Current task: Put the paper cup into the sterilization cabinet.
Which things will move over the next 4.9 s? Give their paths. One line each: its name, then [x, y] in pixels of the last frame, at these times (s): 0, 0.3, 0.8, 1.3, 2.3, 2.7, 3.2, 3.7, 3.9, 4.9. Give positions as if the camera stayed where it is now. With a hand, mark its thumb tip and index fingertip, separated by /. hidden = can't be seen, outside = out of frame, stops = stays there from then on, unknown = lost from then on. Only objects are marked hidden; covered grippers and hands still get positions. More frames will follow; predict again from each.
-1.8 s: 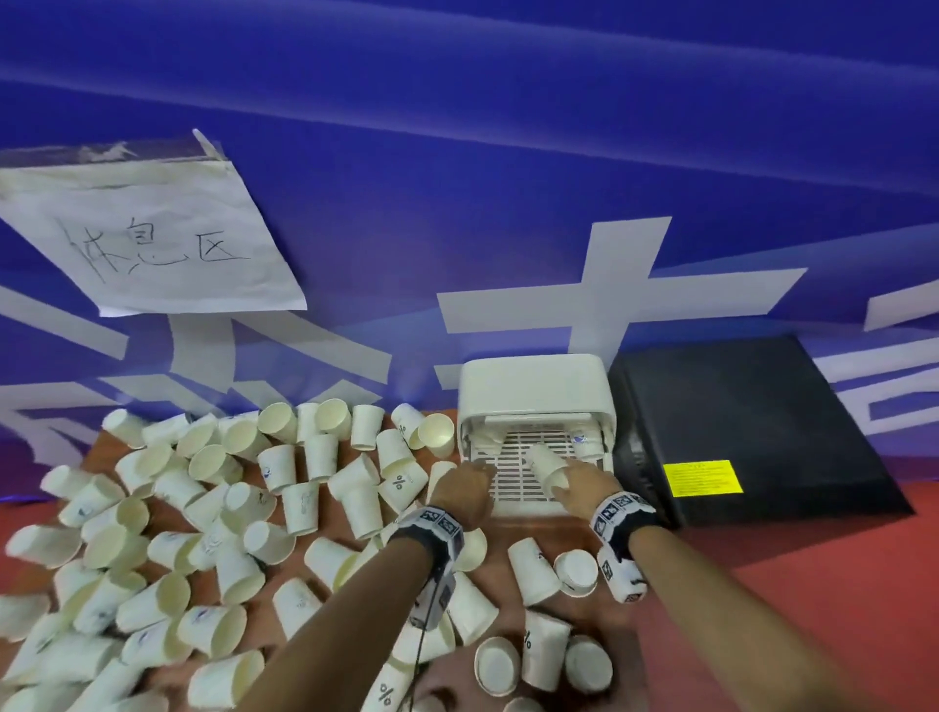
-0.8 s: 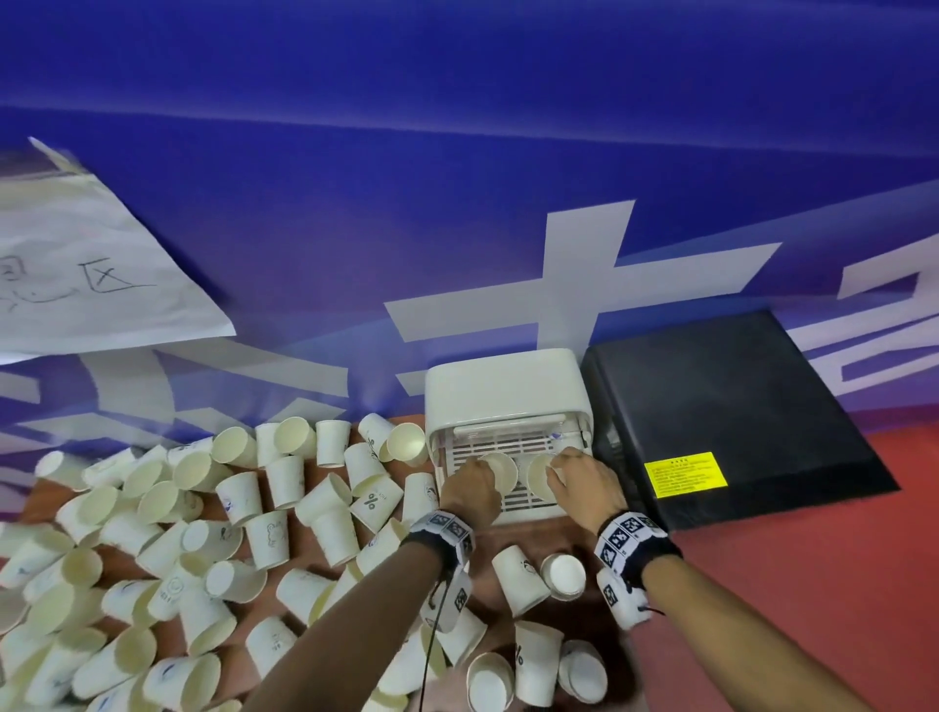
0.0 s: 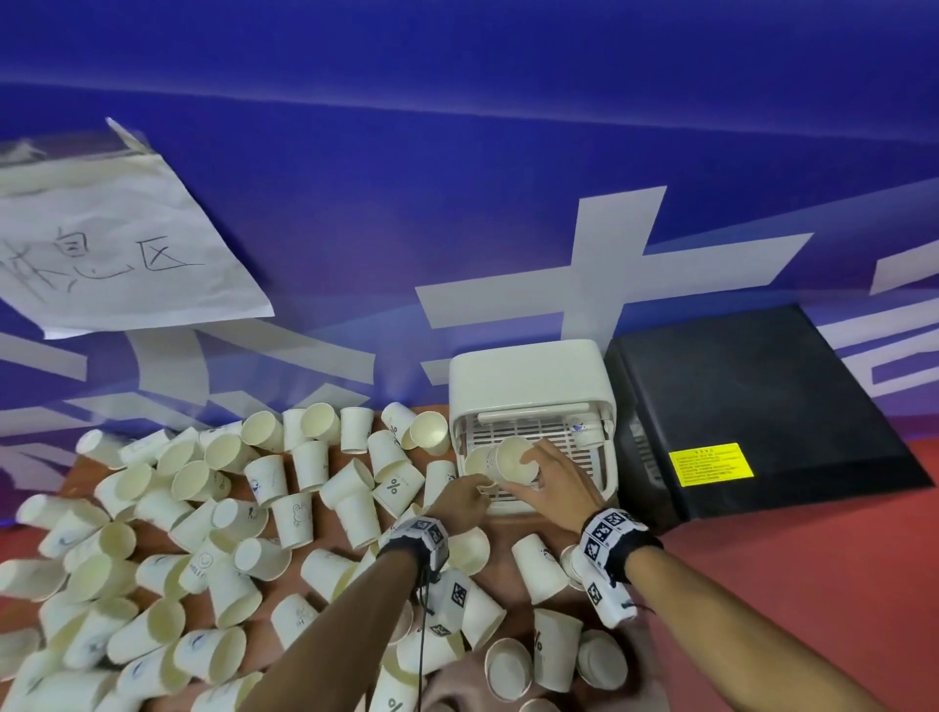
white paper cup: [514, 461] [505, 454] [489, 459] [491, 467] [496, 456] [496, 456] [496, 456] hidden hidden hidden
white paper cup with blue logo: [587, 432] [587, 432] [587, 432] [587, 432] [564, 438] [554, 441] [566, 465] [558, 454] [558, 453] [504, 461]
white paper cup: [467, 552] [467, 552] [467, 552] [467, 552] [467, 552] [467, 551] [468, 533] [496, 453] [496, 454] [490, 474]
left hand: [482, 499]/[488, 488] [471, 498]/[483, 489] [472, 498]/[483, 491] [482, 490]/[472, 448] [452, 535]/[445, 520] [454, 538]/[448, 523] [446, 521]/[449, 514] [476, 451]/[476, 442] [475, 449]/[472, 432] [476, 482]/[472, 488]
right hand: [504, 487]/[522, 465] [496, 479]/[520, 467] [491, 482]/[512, 470] [490, 488]/[510, 475] [557, 426]/[561, 410] [569, 453]/[558, 439] [563, 477]/[575, 468] [563, 466]/[573, 464] [565, 478]/[577, 480] [521, 488]/[526, 482]

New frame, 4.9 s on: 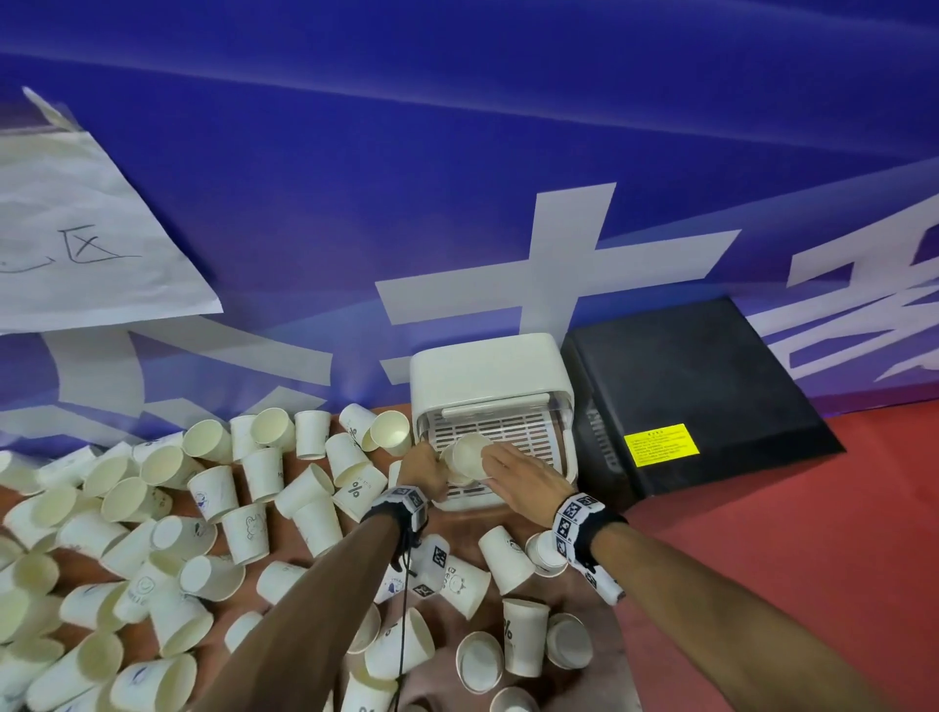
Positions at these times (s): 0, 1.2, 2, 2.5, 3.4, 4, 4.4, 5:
white paper cup with blue logo: [469, 455] [452, 474] [456, 477] [456, 477] [456, 477] [456, 477] hidden hidden
white paper cup with dark print: [465, 586] [465, 586] [465, 586] [477, 601] [450, 513] [425, 499] [448, 467] [459, 472]
white paper cup with blue logo: [546, 552] [546, 552] [546, 552] [547, 557] [470, 455] [496, 424] [537, 445] [508, 442]
left hand: [441, 479]/[438, 484] [432, 494]/[436, 489] [485, 573]/[473, 555] [470, 601]/[456, 562] [416, 516]/[417, 514] [405, 494]/[406, 507] [431, 473]/[427, 481] [441, 481]/[435, 480]
right hand: [487, 480]/[491, 474] [450, 496]/[458, 487] [519, 533]/[518, 515] [548, 577]/[542, 539] [481, 485]/[502, 448] [482, 446]/[513, 418] [533, 464]/[539, 476] [511, 462]/[506, 465]

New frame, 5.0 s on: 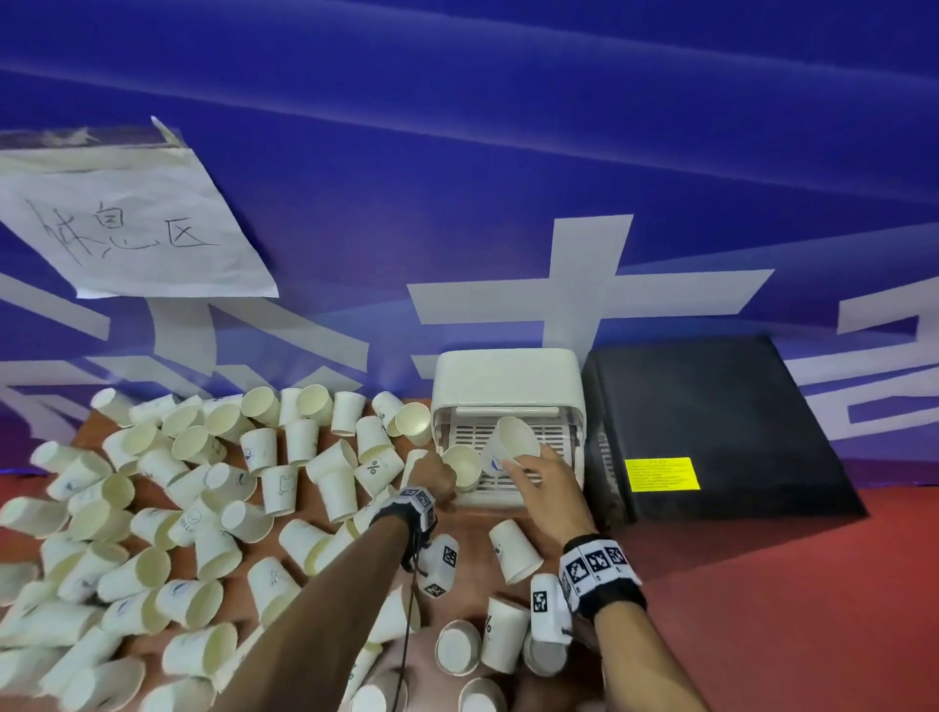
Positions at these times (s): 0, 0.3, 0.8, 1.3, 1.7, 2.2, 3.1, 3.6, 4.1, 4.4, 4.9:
white paper cup with blue logo: [509, 446] [488, 450] [463, 459] [461, 465] [460, 467] [463, 474] [463, 474] [463, 474] [463, 474] hidden hidden
white paper cup with percent mark: [503, 634] [503, 634] [503, 634] [503, 634] [503, 634] [506, 635] [488, 571] [450, 505] [444, 455] [459, 462] [460, 470]
white paper cup with dark print: [515, 551] [515, 551] [515, 551] [515, 551] [515, 551] [515, 551] [530, 548] [499, 500] [497, 450] [487, 443] [479, 453]
left hand: [447, 473]/[443, 472] [448, 475]/[444, 481] [445, 492]/[442, 499] [440, 474]/[437, 477] [459, 501]/[451, 500] [503, 618]/[493, 612] [483, 585]/[466, 580] [441, 502]/[430, 508] [450, 480]/[446, 480] [467, 476]/[457, 480] [451, 490]/[459, 482]
right hand: [507, 465]/[504, 468] [489, 470]/[483, 469] [469, 478]/[472, 484] [460, 484]/[471, 473] [464, 486]/[462, 454] [522, 578]/[501, 548] [549, 568]/[519, 539] [525, 492]/[513, 476] [521, 456]/[512, 432] [511, 447]/[501, 425] [496, 444]/[493, 436]

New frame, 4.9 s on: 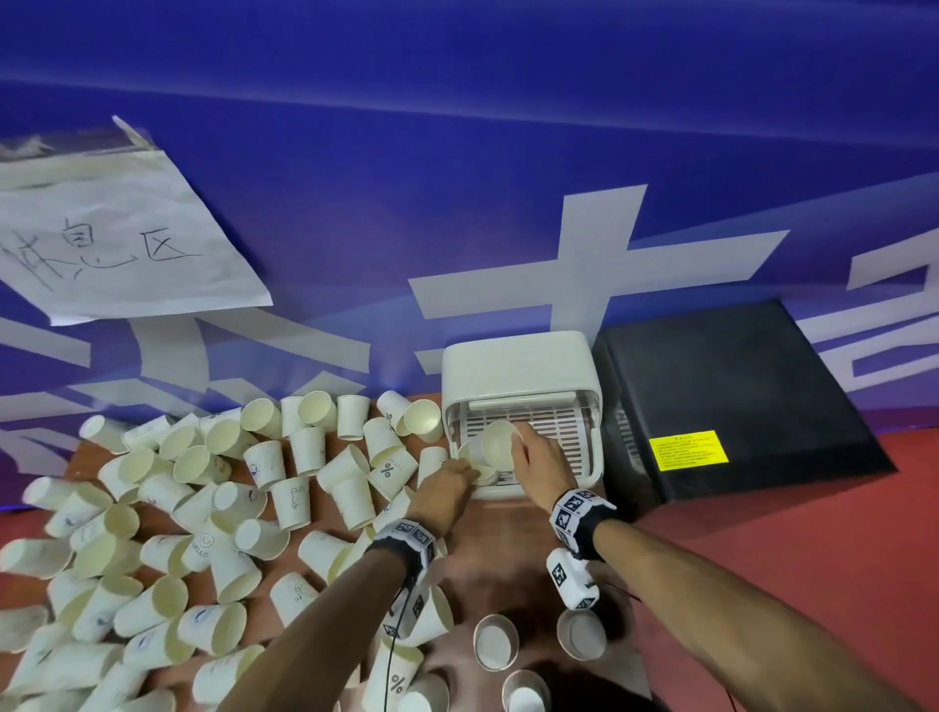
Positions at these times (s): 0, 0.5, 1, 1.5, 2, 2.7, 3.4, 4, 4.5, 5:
white paper cup with dark print: [497, 446] [484, 462] stops
white paper cup: [496, 642] [496, 642] [496, 642] [496, 642] [498, 646] [513, 651] [491, 566] [465, 530] [470, 537] [497, 550]
white paper cup: [581, 633] [581, 633] [581, 633] [581, 633] [580, 636] [578, 620] [554, 543] [542, 535] [549, 539] [540, 523]
left hand: [473, 487]/[479, 477] [462, 481]/[471, 462] [447, 483]/[463, 459] [481, 517]/[495, 496] [512, 661]/[498, 626] [553, 652]/[541, 627] [504, 542]/[457, 532] [470, 563]/[445, 522] [461, 554]/[453, 506] [488, 543]/[479, 540]
right hand: [516, 436]/[511, 428] [515, 462]/[500, 437] [502, 456]/[492, 439] [511, 478]/[505, 467] [562, 671]/[554, 603] [596, 656]/[582, 606] [563, 583]/[535, 511] [541, 562]/[547, 522] [553, 562]/[567, 546] [531, 532]/[556, 522]

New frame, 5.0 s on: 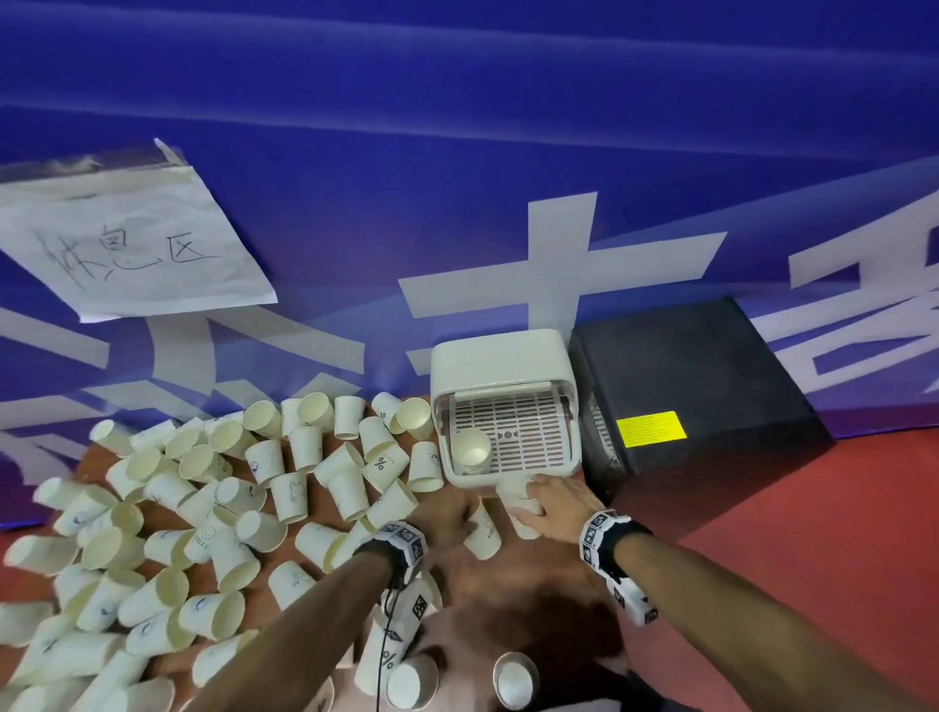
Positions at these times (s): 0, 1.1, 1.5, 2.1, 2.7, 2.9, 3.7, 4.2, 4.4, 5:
white paper cup: [481, 531] [478, 450] hidden hidden hidden hidden hidden hidden hidden hidden
white paper cup: [521, 504] [495, 426] [473, 434] [476, 448] stops
white paper cup with blue logo: [515, 680] [515, 680] [515, 680] [515, 680] [514, 678] [524, 684] [493, 505] [510, 493] [508, 490] [528, 420]
white paper cup with blue logo: [412, 683] [412, 683] [412, 683] [412, 683] [418, 691] [422, 682] [463, 519] [488, 519] [480, 515] [461, 425]
left hand: [472, 522]/[464, 519] [475, 458]/[469, 465] [463, 461]/[458, 457] [441, 500]/[459, 463] [424, 690]/[401, 673] [418, 703]/[416, 668] [469, 536]/[444, 517] [497, 548]/[493, 495] [491, 531]/[475, 500] [469, 443]/[454, 469]
right hand: [511, 509]/[535, 502] [498, 447]/[507, 446] [480, 445]/[489, 447] [481, 470]/[480, 443] [524, 705]/[480, 669] [563, 699]/[514, 691] [488, 541]/[510, 501] [511, 531]/[501, 465] [508, 520]/[520, 478] [526, 427]/[531, 432]

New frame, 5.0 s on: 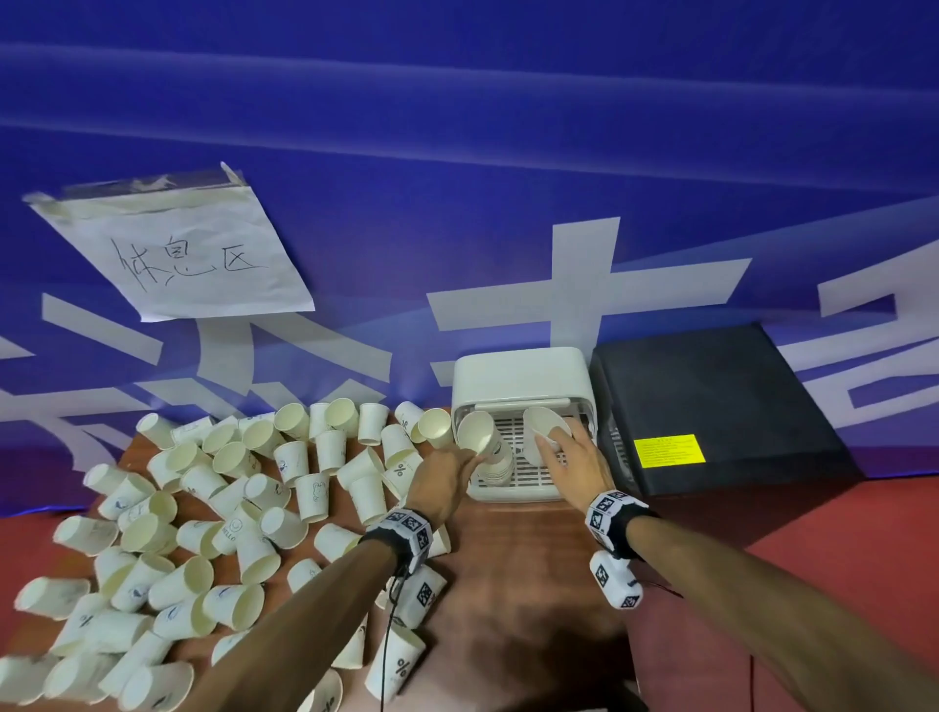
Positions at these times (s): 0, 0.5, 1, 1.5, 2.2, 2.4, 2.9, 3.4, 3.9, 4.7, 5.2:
white paper cup with blue logo: [544, 435] [541, 430] [500, 432] [489, 452] [480, 458] [480, 458] [480, 458] [480, 458] hidden hidden hidden
white paper cup with blue logo: [478, 436] [492, 451] [491, 462] hidden hidden hidden hidden hidden hidden hidden hidden
white paper cup with percent mark: [395, 662] [395, 662] [395, 662] [395, 662] [395, 662] [395, 662] [394, 677] [409, 656] [482, 509] [493, 436] [493, 452]
white paper cup: [425, 603] [425, 603] [425, 603] [425, 603] [425, 603] [425, 603] [416, 593] [414, 563] [486, 441] [543, 423] [524, 422]
left hand: [486, 453]/[469, 478] [493, 469]/[476, 480] [488, 477]/[493, 465] [461, 491]/[478, 451] [436, 525]/[440, 512] [419, 596]/[417, 589] [396, 656]/[396, 647] [419, 626]/[415, 620] [475, 500]/[467, 497] [502, 445]/[491, 454] [496, 470]/[488, 479]
right hand: [542, 441]/[547, 447] [538, 451]/[538, 451] [502, 453]/[504, 452] [491, 478]/[501, 459] [481, 497]/[471, 468] [450, 542]/[443, 524] [425, 588]/[435, 583] [417, 578]/[426, 572] [496, 437]/[511, 447] [553, 431]/[557, 435] [532, 431]/[537, 431]

